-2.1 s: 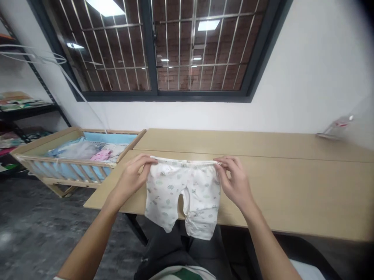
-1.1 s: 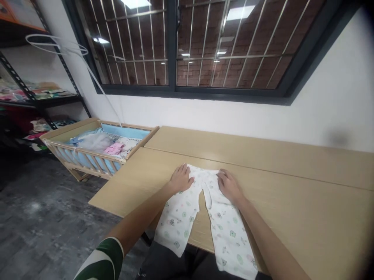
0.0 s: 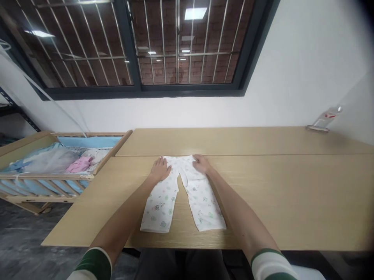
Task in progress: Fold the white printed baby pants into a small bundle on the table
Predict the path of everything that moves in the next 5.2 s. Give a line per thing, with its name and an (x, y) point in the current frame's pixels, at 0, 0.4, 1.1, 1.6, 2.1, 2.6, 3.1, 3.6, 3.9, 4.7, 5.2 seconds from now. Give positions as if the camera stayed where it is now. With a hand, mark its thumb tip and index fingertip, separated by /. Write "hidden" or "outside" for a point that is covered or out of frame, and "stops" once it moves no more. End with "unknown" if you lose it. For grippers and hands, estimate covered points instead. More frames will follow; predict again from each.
white printed baby pants: (180, 172) (179, 173) (179, 173) (160, 191) (152, 195) (148, 190) stops
left hand: (170, 165)/(166, 158) (223, 222)/(212, 216) (214, 219)/(216, 231) (160, 220)/(162, 242) (139, 226)/(138, 239) (144, 228)/(141, 229) (170, 251)/(161, 240) (171, 246)/(167, 226) (172, 248)/(167, 227) (175, 246)/(168, 226) (159, 238)/(161, 228)
right hand: (194, 161)/(192, 156) (191, 156)/(194, 157) (192, 156)/(194, 156) (172, 151)/(174, 148) (163, 155)/(162, 153) (153, 160)/(152, 159) (143, 249)/(129, 230) (155, 200)/(147, 189) (159, 171)/(157, 163) (162, 164)/(159, 157) (168, 210)/(164, 211)

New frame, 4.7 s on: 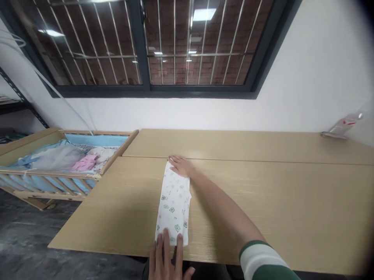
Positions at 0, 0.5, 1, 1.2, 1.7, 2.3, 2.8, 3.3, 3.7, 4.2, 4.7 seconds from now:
white printed baby pants: (174, 202) (174, 202) (185, 216) (190, 220) (187, 194) (188, 188) (188, 188) (188, 188) (188, 188) (191, 182) (186, 175)
left hand: (186, 257)/(180, 235) (171, 248)/(173, 238) (163, 261)/(175, 259) (168, 257)/(176, 252) (173, 168)/(173, 165) (189, 207)/(182, 190) (190, 218)/(184, 204) (190, 217)/(184, 201) (174, 207)/(177, 202) (175, 189)/(176, 190) (177, 178)/(177, 177)
right hand: (170, 166)/(167, 159) (181, 219)/(176, 219) (196, 266)/(185, 261) (202, 266)/(189, 259) (190, 169)/(189, 169) (186, 164)/(186, 156) (170, 204)/(161, 194) (175, 176)/(170, 167) (184, 174)/(182, 167) (195, 210)/(185, 187) (190, 176)/(189, 170)

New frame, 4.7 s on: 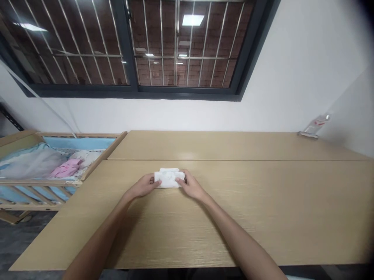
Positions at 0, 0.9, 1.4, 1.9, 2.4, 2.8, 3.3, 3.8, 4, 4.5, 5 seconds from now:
left hand: (163, 181)/(164, 180) (159, 173)/(155, 169) (171, 183)/(166, 170) (168, 184)/(166, 171) (162, 179)/(166, 175) (161, 176)/(163, 176) (164, 175)/(164, 181) (167, 187)/(165, 177) (166, 187)/(163, 179) (183, 207)/(186, 196) (184, 209)/(181, 192)
right hand: (177, 179)/(176, 173) (178, 174)/(179, 166) (170, 184)/(169, 169) (170, 186)/(175, 168) (174, 180)/(173, 173) (174, 184)/(177, 167) (179, 176)/(179, 173) (180, 175)/(186, 171) (180, 176)/(183, 171) (168, 190)/(161, 179) (170, 180)/(164, 172)

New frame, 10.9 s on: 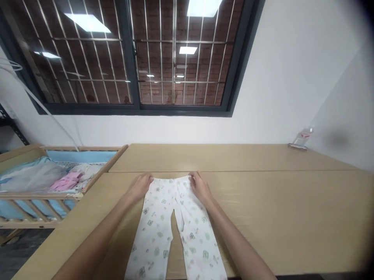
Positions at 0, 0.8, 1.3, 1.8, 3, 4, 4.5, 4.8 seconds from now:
white printed baby pants: (174, 205) (171, 191) (171, 190) (171, 191) (167, 195) (146, 212) stops
left hand: (151, 177)/(152, 181) (160, 184)/(159, 179) (209, 246)/(203, 239) (217, 262)/(215, 255) (198, 236)/(199, 257) (133, 259)/(128, 264) unknown
right hand: (192, 177)/(188, 176) (186, 181)/(181, 179) (187, 172)/(187, 172) (183, 174)/(185, 173) (179, 166)/(179, 166) (142, 181)/(142, 181) (128, 266)/(119, 251) (130, 277)/(117, 258)

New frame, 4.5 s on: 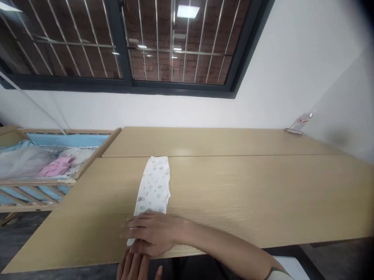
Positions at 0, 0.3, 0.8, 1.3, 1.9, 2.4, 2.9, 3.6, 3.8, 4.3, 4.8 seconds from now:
white printed baby pants: (153, 193) (153, 193) (153, 193) (153, 193) (153, 193) (153, 193) (153, 193) (153, 193) (168, 214) (176, 234) (173, 201)
right hand: (131, 251)/(120, 237) (133, 260)/(118, 244) (140, 208)/(131, 198) (149, 170)/(146, 161) (151, 165)/(148, 157) (158, 165)/(156, 156) (159, 166)/(155, 158) (178, 256)/(172, 242) (181, 263)/(174, 247) (191, 272)/(187, 272) (183, 186)/(180, 183)

